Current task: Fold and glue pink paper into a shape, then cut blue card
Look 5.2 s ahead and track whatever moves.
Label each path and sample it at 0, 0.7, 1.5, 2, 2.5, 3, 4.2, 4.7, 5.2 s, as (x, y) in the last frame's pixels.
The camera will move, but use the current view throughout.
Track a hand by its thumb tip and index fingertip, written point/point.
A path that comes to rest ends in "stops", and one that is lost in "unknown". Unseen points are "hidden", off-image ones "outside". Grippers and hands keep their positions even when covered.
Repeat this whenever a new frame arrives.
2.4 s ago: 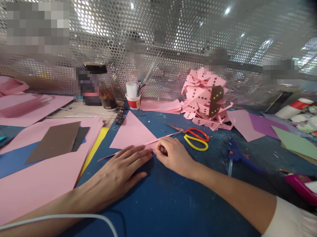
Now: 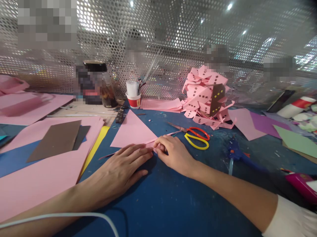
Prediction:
right hand: (158, 149)/(155, 148) (159, 150)/(153, 151) (159, 151)/(154, 153) (163, 151)/(157, 154) (163, 151)/(157, 153) (160, 153)/(152, 151) (161, 152)/(155, 153) (163, 151)/(159, 155) (162, 152)/(158, 155)

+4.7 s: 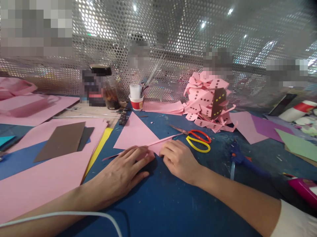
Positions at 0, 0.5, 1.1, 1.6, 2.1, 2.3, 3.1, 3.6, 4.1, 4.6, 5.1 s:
folded pink paper with thin pointed ends: (152, 147) (152, 148) (151, 148) (151, 148) (152, 148) (151, 148) (151, 152) stops
left hand: (147, 171)/(155, 158) (147, 172)/(156, 158) (147, 172)/(155, 158) (147, 172)/(156, 158) (147, 172)/(156, 158) (147, 171)/(156, 158) (142, 163)/(150, 157) (141, 161)/(149, 157) (141, 162)/(148, 159) stops
right hand: (165, 153)/(161, 158) (164, 154)/(160, 157) (164, 154)/(159, 157) (165, 154)/(159, 157) (167, 153)/(161, 157) (166, 153)/(160, 156) (164, 149)/(158, 147) (162, 148)/(161, 149) (163, 149)/(161, 150) (161, 151)/(157, 151) (161, 150)/(159, 150)

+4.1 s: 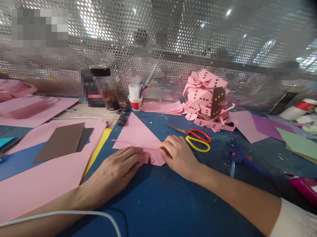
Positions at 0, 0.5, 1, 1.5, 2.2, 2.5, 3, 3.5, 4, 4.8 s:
right hand: (162, 149)/(161, 150) (160, 151)/(157, 151) (160, 150)/(158, 150) (162, 149)/(159, 149) (163, 150)/(159, 150) (159, 153)/(159, 151) (161, 150)/(160, 151) (162, 149)/(161, 151) (161, 150)/(160, 151) (158, 154)/(155, 154)

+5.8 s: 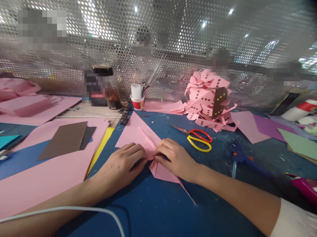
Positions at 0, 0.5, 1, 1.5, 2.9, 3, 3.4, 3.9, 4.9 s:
left hand: (146, 158)/(146, 162) (146, 157)/(146, 160) (146, 156)/(146, 160) (147, 157)/(146, 160) (142, 166)/(149, 163) (142, 165)/(148, 163) (142, 165)/(149, 164) (141, 164)/(150, 163) (140, 163)/(147, 165)

